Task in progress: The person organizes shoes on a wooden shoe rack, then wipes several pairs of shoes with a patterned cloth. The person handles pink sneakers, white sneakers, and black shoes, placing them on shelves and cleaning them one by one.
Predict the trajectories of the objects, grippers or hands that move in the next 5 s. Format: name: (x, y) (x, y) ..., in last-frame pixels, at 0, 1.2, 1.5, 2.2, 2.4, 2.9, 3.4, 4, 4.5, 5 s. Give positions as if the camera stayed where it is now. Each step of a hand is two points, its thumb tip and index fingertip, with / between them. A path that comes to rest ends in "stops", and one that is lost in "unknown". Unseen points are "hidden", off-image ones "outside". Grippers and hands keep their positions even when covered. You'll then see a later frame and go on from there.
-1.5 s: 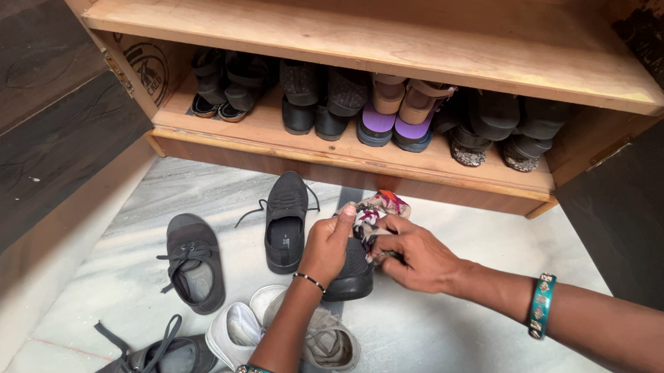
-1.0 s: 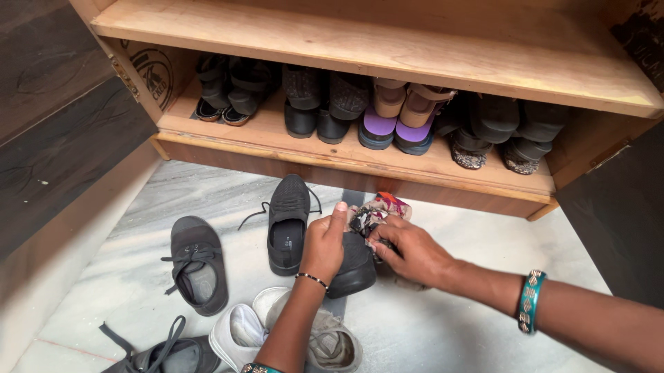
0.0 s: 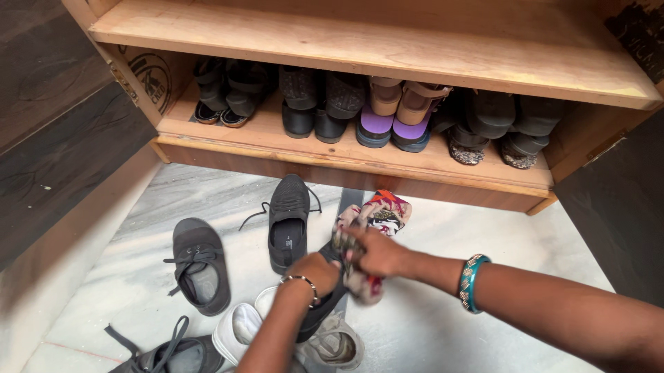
black knit sneaker: (323, 294) (348, 265) (348, 246) (341, 251) (330, 232) (330, 224) (327, 222) (330, 225) (326, 226) (341, 237)
patterned cloth: (369, 230) (375, 213) (376, 253) (364, 220) (372, 229) (372, 226) (361, 223) (370, 217) (366, 225) (384, 218)
left hand: (338, 264)/(317, 268) (330, 240)/(339, 227) (329, 231)/(339, 219) (324, 226)/(320, 228) (312, 221)/(307, 222) (309, 211)/(305, 212) (305, 211)/(311, 196) (306, 212)/(311, 199) (304, 214)/(307, 199) (339, 230)/(335, 215)
right hand: (348, 256)/(340, 227) (386, 215)/(359, 184) (381, 291)/(350, 251) (378, 234)/(349, 202) (379, 276)/(339, 257) (394, 245)/(362, 233) (356, 249)/(352, 238) (359, 260)/(356, 250) (359, 245)/(362, 239) (380, 193)/(375, 186)

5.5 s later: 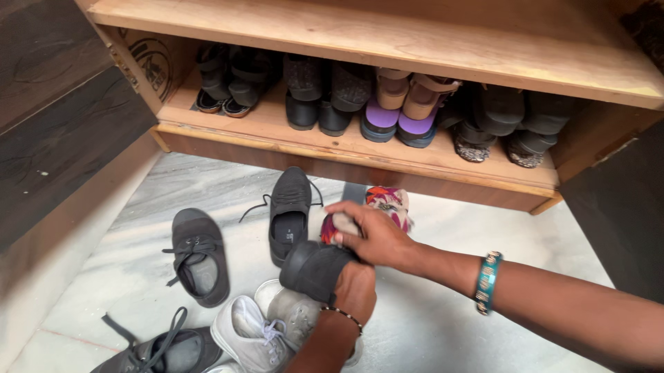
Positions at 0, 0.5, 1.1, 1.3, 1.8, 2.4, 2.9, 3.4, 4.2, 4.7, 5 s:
black knit sneaker: (315, 270) (320, 250) (351, 256) (340, 270) (340, 271) (341, 272) (335, 291) (339, 274) (330, 278) (332, 276) (333, 290)
patterned cloth: (373, 212) (377, 212) (378, 209) (379, 210) (392, 212) (388, 210) (387, 225) (383, 211) (382, 216) stops
left hand: (361, 279)/(365, 256) (354, 282)/(361, 255) (359, 287)/(347, 286) (324, 277)/(299, 247) (346, 288)/(309, 249) (348, 288)/(317, 256) (345, 287)/(303, 242) stops
right hand: (335, 240)/(327, 212) (377, 239)/(357, 229) (387, 236)/(365, 217) (392, 239)/(371, 223) (362, 254)/(346, 237) (338, 243)/(325, 235) (337, 280)/(327, 267) (346, 245)/(337, 224) (332, 259)/(324, 259) (329, 257)/(321, 255) (330, 270)/(324, 268)

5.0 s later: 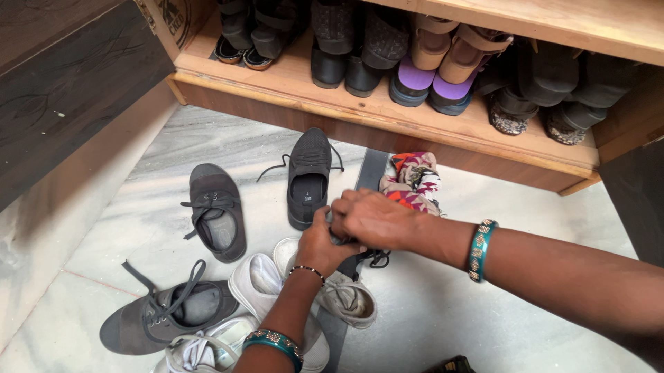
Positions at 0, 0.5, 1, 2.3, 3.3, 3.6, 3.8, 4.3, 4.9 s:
black knit sneaker: (353, 254) (353, 242) (358, 234) (364, 227) (375, 217) (355, 227) (338, 223) (315, 222) (367, 197)
patterned cloth: (411, 183) (414, 182) (417, 178) (413, 173) (428, 213) (426, 202) (418, 198) (418, 205) (416, 194)
left hand: (365, 251)/(328, 208) (365, 252)/(329, 208) (365, 251)/(338, 215) (364, 246)/(339, 231) (360, 235)/(367, 196) (327, 218)/(357, 203) (324, 198)/(331, 186) (367, 230)/(360, 214) (390, 200)/(359, 168)
right hand: (353, 233)/(347, 231) (354, 228)/(346, 222) (384, 224)/(367, 195) (410, 223)/(399, 201) (415, 196)/(413, 186) (413, 212)/(398, 202) (398, 238)/(379, 227) (389, 231)/(386, 222) (399, 165)/(394, 145)

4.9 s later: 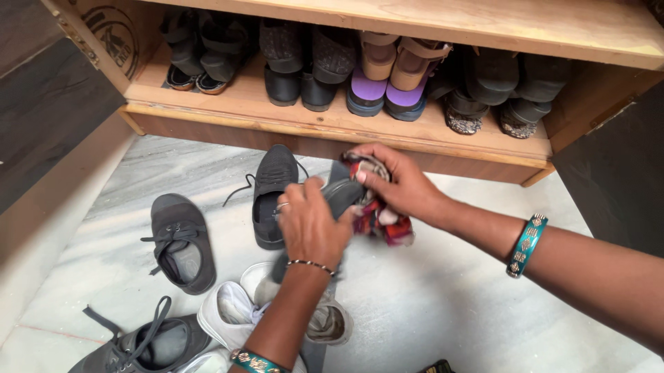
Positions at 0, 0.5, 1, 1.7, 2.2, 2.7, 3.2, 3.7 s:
black knit sneaker: (330, 212) (326, 232) (326, 232) (323, 246) (328, 241) (328, 234) (326, 236) (331, 231)
patterned cloth: (378, 205) (372, 204) (366, 211) (354, 181) (360, 189) (375, 212) (376, 218) (374, 220)
left hand: (353, 213)/(318, 184) (354, 218)/(332, 172) (353, 216)/(319, 170) (349, 220)/(314, 171) (354, 221)/(315, 176) (355, 225)/(321, 177) (343, 215)/(333, 184) (338, 208)/(333, 176)
right hand: (358, 177)/(351, 159) (357, 184)/(343, 177) (357, 195)/(340, 183) (349, 215)/(326, 200) (351, 210)/(331, 190) (356, 175)/(339, 165) (337, 191)/(322, 170) (340, 185)/(326, 172)

